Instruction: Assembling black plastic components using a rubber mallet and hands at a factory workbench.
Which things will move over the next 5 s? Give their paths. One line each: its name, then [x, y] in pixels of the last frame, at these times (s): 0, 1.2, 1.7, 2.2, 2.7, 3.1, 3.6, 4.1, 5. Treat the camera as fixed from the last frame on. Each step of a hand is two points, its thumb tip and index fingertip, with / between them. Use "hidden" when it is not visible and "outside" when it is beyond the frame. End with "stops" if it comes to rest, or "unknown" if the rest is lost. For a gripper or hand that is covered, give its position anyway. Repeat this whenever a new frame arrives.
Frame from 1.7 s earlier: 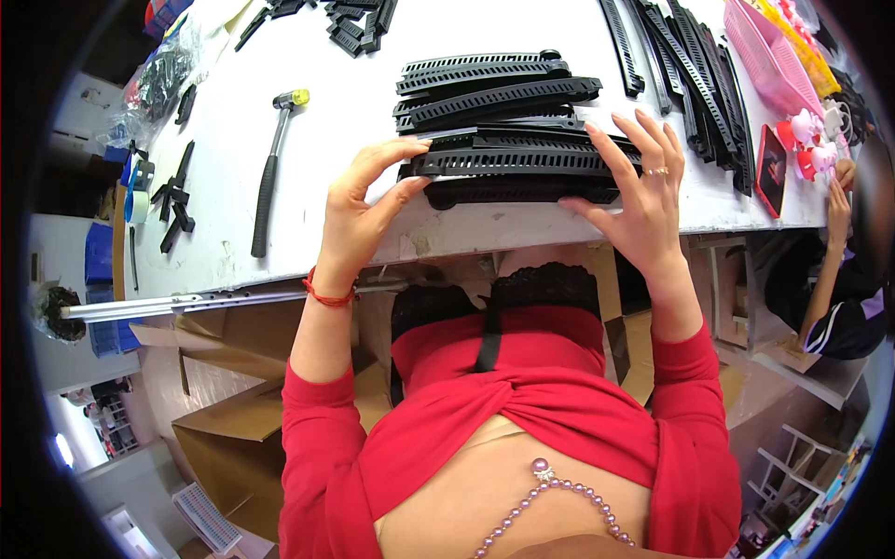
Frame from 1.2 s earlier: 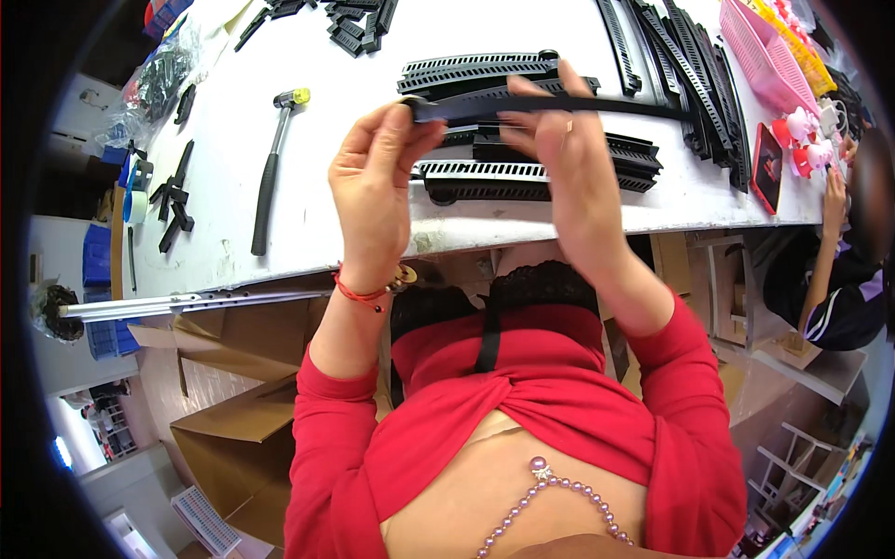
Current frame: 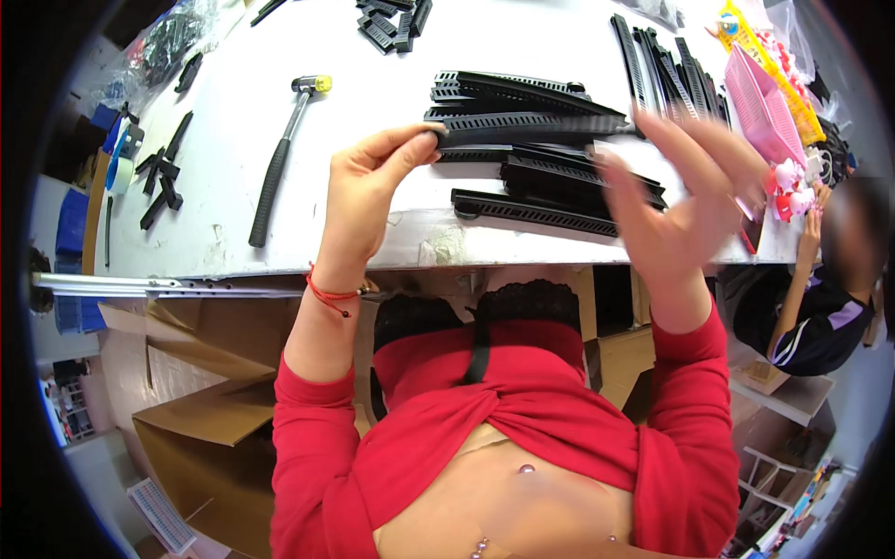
long black slotted rail: [538, 127] [563, 70] [563, 70] [563, 70] [563, 70] hidden hidden hidden hidden
long black slotted rail: [538, 212] [549, 122] [494, 39] [466, 63] stops
bunch of black slotted rails: [580, 175] [580, 175] [580, 175] [574, 167] [612, 118] [623, 98] [555, 60] [525, 48] [524, 71]
left hand: [427, 144]/[436, 129] [426, 128]/[443, 111] [442, 104]/[430, 68] [459, 164]/[467, 125] [508, 149]/[494, 79] [476, 151]/[470, 100] [435, 181]/[431, 138] [444, 183]/[446, 150] [434, 184]/[443, 155]
right hand: [589, 158]/[638, 105] [765, 43]/[721, 12] [493, 56]/[484, 24] [592, 185]/[603, 150] [620, 156]/[623, 119] [628, 86]/[591, 83] [557, 86]/[543, 67] [559, 64]/[545, 41] [573, 143]/[565, 107]

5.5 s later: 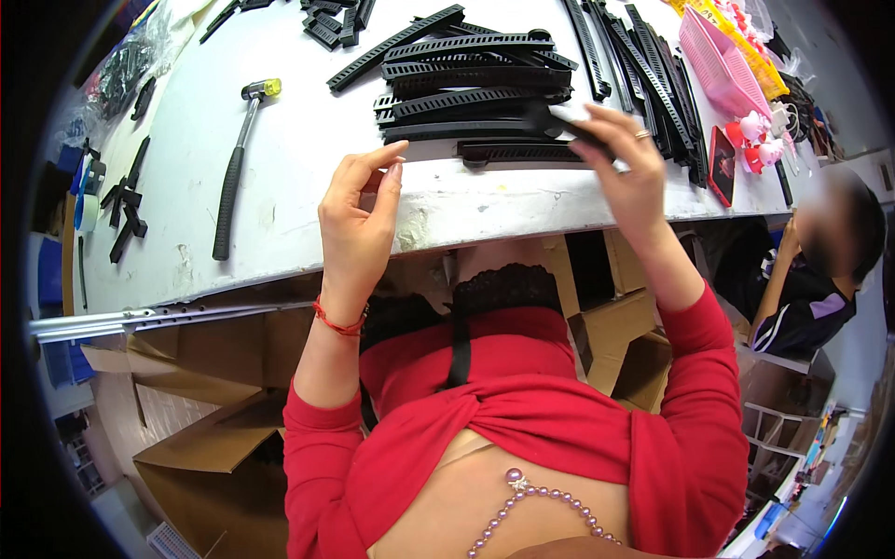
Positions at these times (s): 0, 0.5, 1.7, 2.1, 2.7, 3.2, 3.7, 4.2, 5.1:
long black slotted rail: [573, 133] [630, 179] [571, 73] [471, 35] hidden hidden hidden hidden hidden
long black slotted rail: [529, 152] [542, 150] [537, 66] [453, 33] hidden hidden hidden hidden hidden
left hand: [397, 171]/[404, 146] [495, 163]/[495, 139] [512, 129]/[512, 54] [462, 73]/[477, 20] [476, 271]/[501, 196] [462, 283]/[482, 215] [464, 257]/[481, 195] [470, 256]/[501, 199] [441, 187]/[433, 102]
right hand: [582, 146]/[586, 123] [648, 166]/[626, 153] [588, 50]/[542, 39] [536, 227]/[564, 186] [558, 269]/[567, 270] [545, 253]/[550, 251] [558, 290]/[563, 286] [587, 276]/[589, 269] [559, 204]/[541, 147]

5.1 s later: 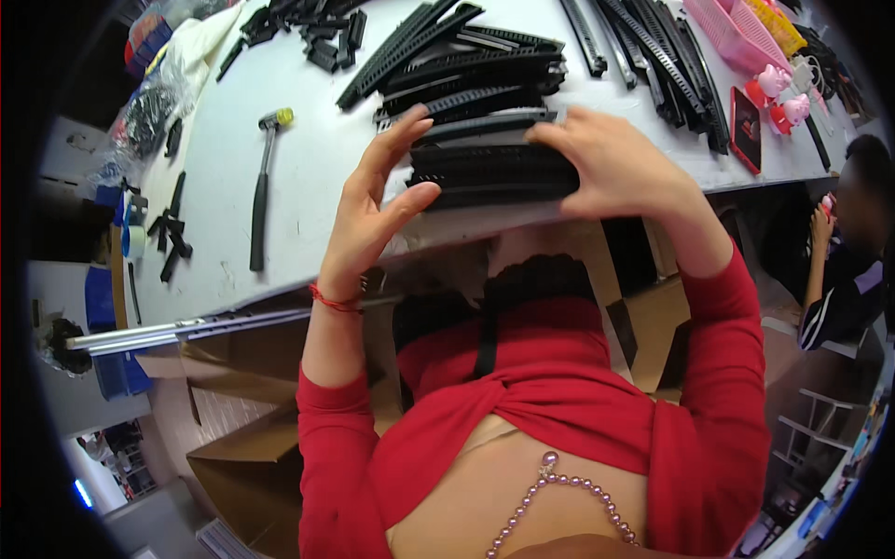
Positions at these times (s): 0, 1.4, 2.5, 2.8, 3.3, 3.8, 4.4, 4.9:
long black slotted rail: [492, 182] [511, 218] [507, 219] [506, 216] [505, 216] [515, 215] [504, 224] [502, 219]
long black slotted rail: [492, 157] [499, 143] [502, 143] [509, 135] [455, 35] hidden hidden hidden
pair of black slotted rails: [492, 165] [510, 192] [513, 187] [511, 186] [500, 189] [528, 174] [510, 138] [485, 95]
pair of black slotted rails: [492, 173] [513, 204] [510, 203] [508, 202] [505, 203] [520, 202] [508, 185] [503, 179]
left hand: [434, 190]/[419, 113] [457, 164]/[453, 144] [491, 150]/[484, 127] [501, 153]/[494, 131] [416, 47]/[424, 59] [508, 198]/[496, 170] [490, 158]/[489, 139] [461, 110]/[465, 102]
right hand: [564, 191]/[539, 137] [560, 229]/[551, 175] [557, 213]/[550, 167] [558, 218]/[553, 171] [558, 220]/[554, 173] [560, 214]/[556, 188] stops

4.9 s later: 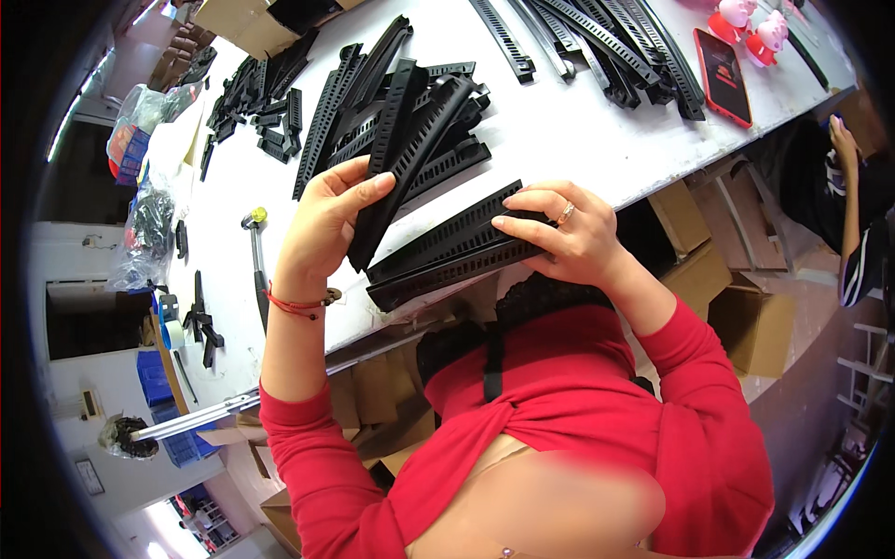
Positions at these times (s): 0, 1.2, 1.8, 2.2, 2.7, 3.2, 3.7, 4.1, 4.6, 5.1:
long black slotted rail: [461, 270] [471, 293] [449, 257] [442, 256] [440, 248] [445, 249] [433, 191] [403, 166] [375, 76] [407, 71]
pair of black slotted rails: [403, 154] [359, 78] hidden hidden hidden hidden hidden hidden hidden hidden
pair of black slotted rails: [447, 233] [454, 214] [361, 174] [329, 151] [329, 139] [349, 129] [354, 116] hidden hidden hidden
left hand: [385, 178]/[394, 162] [461, 250]/[447, 214] [363, 142]/[398, 135] [307, 107]/[347, 101] [291, 126]/[311, 122] [323, 120]/[344, 117] [315, 225]/[313, 194] [366, 217]/[351, 190] [386, 159]/[336, 121] [424, 163]/[418, 129]
right hand: [528, 246]/[499, 223] [524, 240]/[509, 230] [519, 241]/[484, 206] [506, 235]/[461, 193] [500, 239]/[484, 209] [517, 229]/[492, 210] [506, 193]/[490, 171] [468, 171]/[452, 152] [409, 70]/[403, 49] [381, 89]/[359, 115]

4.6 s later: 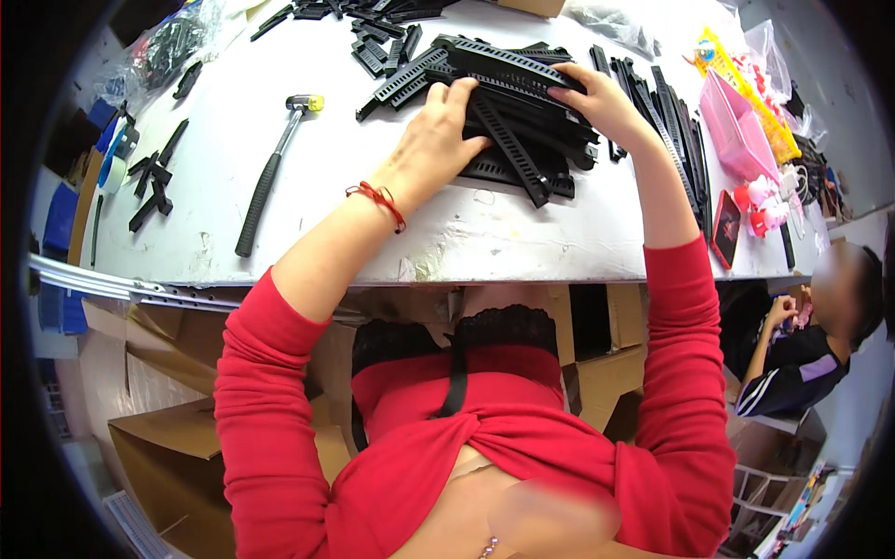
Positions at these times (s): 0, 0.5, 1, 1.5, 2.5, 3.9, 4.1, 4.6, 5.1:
short black slotted piece: hidden hidden hidden hidden hidden [368, 63] [373, 93] [353, 114] [394, 159]
long black slotted rail: [515, 73] [597, 102] [527, 187] [510, 185] [497, 192] [494, 195] [496, 198] [516, 220] [517, 220]
left hand: [482, 139]/[472, 80] [501, 165]/[518, 136] [528, 117]/[531, 93] [394, 97]/[385, 70] [502, 44]/[517, 31] [349, 72]/[377, 54] [360, 107]/[377, 86] [370, 95]/[349, 83] [380, 154]/[379, 113]
right hand: [549, 91]/[547, 72] [572, 97]/[532, 96] [481, 173]/[455, 167] [487, 197]/[484, 163] [474, 210]/[475, 175] [474, 211]/[471, 178] [476, 215]/[470, 182] [494, 233]/[494, 206] [493, 232]/[496, 204]

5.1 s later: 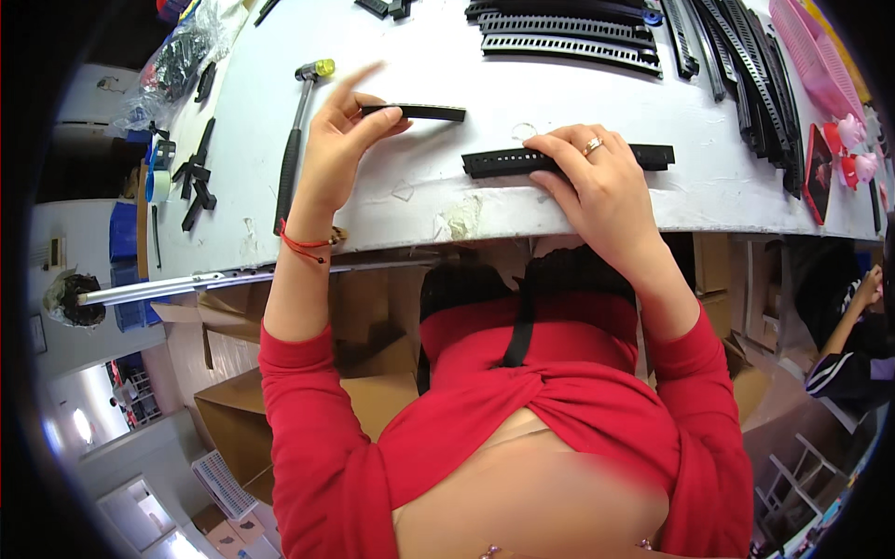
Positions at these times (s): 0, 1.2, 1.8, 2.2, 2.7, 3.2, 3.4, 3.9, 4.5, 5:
rubber mallet with yellow tip: [295, 136] [295, 136] [295, 136] [295, 136] [295, 136] [295, 136] [295, 136] [295, 136] [285, 164] [377, 195]
short black slotted piece: [413, 112] [419, 163] [424, 181] [422, 180] [428, 170] [438, 171] [436, 172] [441, 171] [432, 171] [434, 168]
long black slotted rail: [568, 159] [574, 167] [578, 173] [585, 169] [590, 173] [587, 173] [586, 172] [580, 171] [586, 172] [588, 174]
left hand: [393, 111]/[386, 66] [409, 168]/[416, 154] [389, 168]/[401, 144] [381, 150]/[402, 142] [435, 181]/[437, 153] [443, 184]/[448, 157] [446, 185]/[451, 157] [451, 186]/[457, 159] [290, 216]/[272, 170] [352, 254]/[353, 207]
right hand: [542, 176]/[538, 144] [532, 179]/[523, 146] [542, 183]/[529, 156] [546, 179]/[531, 148] [550, 179]/[541, 152] [547, 181]/[544, 158] [549, 181]/[544, 161] [492, 178]/[496, 164] stops

